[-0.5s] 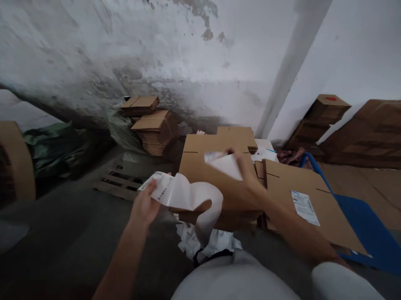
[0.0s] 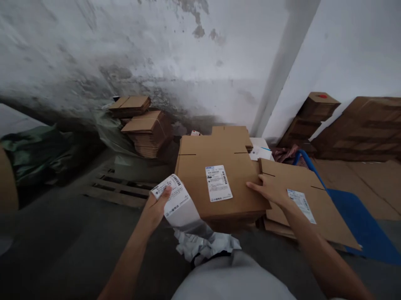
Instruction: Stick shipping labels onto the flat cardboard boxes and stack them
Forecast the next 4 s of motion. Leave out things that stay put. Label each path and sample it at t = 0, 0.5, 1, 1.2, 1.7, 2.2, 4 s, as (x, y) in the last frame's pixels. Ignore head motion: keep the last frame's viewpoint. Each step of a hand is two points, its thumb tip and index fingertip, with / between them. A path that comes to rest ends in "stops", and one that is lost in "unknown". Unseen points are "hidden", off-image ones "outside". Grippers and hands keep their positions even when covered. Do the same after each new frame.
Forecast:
strip of shipping labels: (176, 195) (185, 192) (179, 204) (163, 201) (180, 206) (185, 193) (200, 195)
flat cardboard box: (252, 188) (303, 205) (303, 205) (303, 205) (303, 205) hidden hidden
flat cardboard box: hidden (217, 177) (217, 177) (217, 177) (223, 176) (302, 202) hidden
white shipping label: hidden (182, 185) (173, 207) (181, 200) (222, 184) (299, 205) hidden

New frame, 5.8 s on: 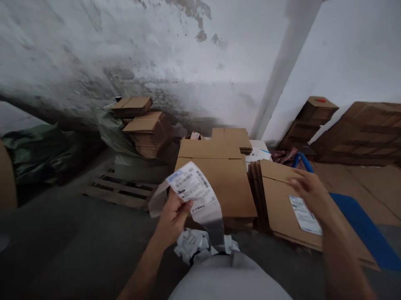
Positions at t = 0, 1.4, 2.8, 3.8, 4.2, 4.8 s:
strip of shipping labels: (193, 192) (161, 196) (183, 198) (181, 205) (187, 191) (173, 208)
flat cardboard box: hidden hidden (213, 176) (233, 179) (296, 202) (296, 202)
white shipping label: (193, 188) (216, 176) (297, 205) (297, 205) hidden hidden
white shipping label: hidden hidden (183, 195) (229, 191) (300, 214) (300, 214)
white shipping label: hidden hidden hidden hidden (188, 191) (178, 209)
left hand: (194, 203)/(190, 185) (142, 192)/(151, 183) (177, 191)/(189, 189) (181, 190)/(182, 189) (197, 192)/(195, 181) (158, 195)/(170, 189)
right hand: (286, 179)/(282, 175) (231, 158)/(227, 162) (204, 198)/(196, 194) (270, 183)/(266, 184) (298, 188)/(297, 189) (196, 204)/(197, 206)

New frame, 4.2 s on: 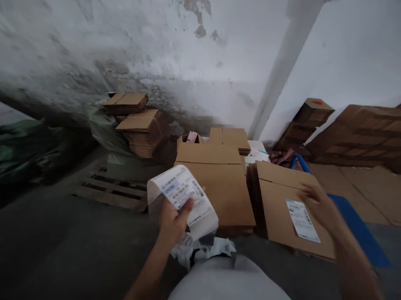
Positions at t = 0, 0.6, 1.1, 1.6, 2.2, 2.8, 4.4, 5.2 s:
strip of shipping labels: (185, 197) (170, 217) (172, 221) (178, 209) (175, 214) (170, 216) (172, 210) (154, 216)
flat cardboard box: (214, 182) (214, 182) (214, 182) (312, 207) (313, 216) (313, 216) hidden hidden
white shipping label: (186, 196) (175, 216) (210, 192) (313, 219) (316, 226) (316, 226) hidden hidden
white shipping label: hidden hidden hidden (174, 203) (177, 215) (171, 217) (313, 229) (313, 229)
white shipping label: hidden hidden hidden hidden hidden hidden (168, 204) (202, 195)
left hand: (196, 198)/(194, 186) (154, 200)/(166, 194) (169, 203)/(168, 207) (182, 204)/(184, 195) (175, 205)/(188, 203) (174, 204)/(187, 198) (183, 206)/(180, 195) (136, 210)/(146, 204)
right hand: (301, 193)/(299, 193) (196, 213)/(197, 216) (222, 196)/(226, 181) (342, 213)/(350, 213) (206, 223)/(200, 222) (191, 219)/(185, 224) (321, 196)/(317, 192) (218, 178)/(216, 181)

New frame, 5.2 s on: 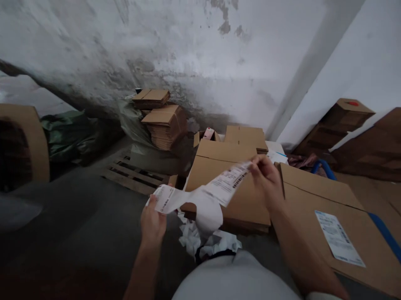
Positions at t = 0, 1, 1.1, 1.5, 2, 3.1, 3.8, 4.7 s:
strip of shipping labels: (175, 200) (194, 190) (212, 195) (191, 205) (187, 204) (188, 201) (212, 185) (190, 204)
flat cardboard box: hidden (230, 180) (230, 180) (230, 180) (230, 180) (233, 181) (335, 221) (335, 221)
white shipping label: (228, 182) (336, 231) (336, 231) (336, 231) (336, 231) (336, 231) hidden hidden
white shipping label: hidden (196, 186) (216, 194) (193, 206) (187, 206) (230, 189) (335, 230) (335, 230)
left hand: (162, 192)/(170, 188) (202, 195)/(203, 184) (217, 204)/(219, 193) (190, 197)/(201, 194) (187, 194)/(198, 187) (186, 190)/(189, 190) (228, 213)/(229, 202) (188, 193)/(189, 197)

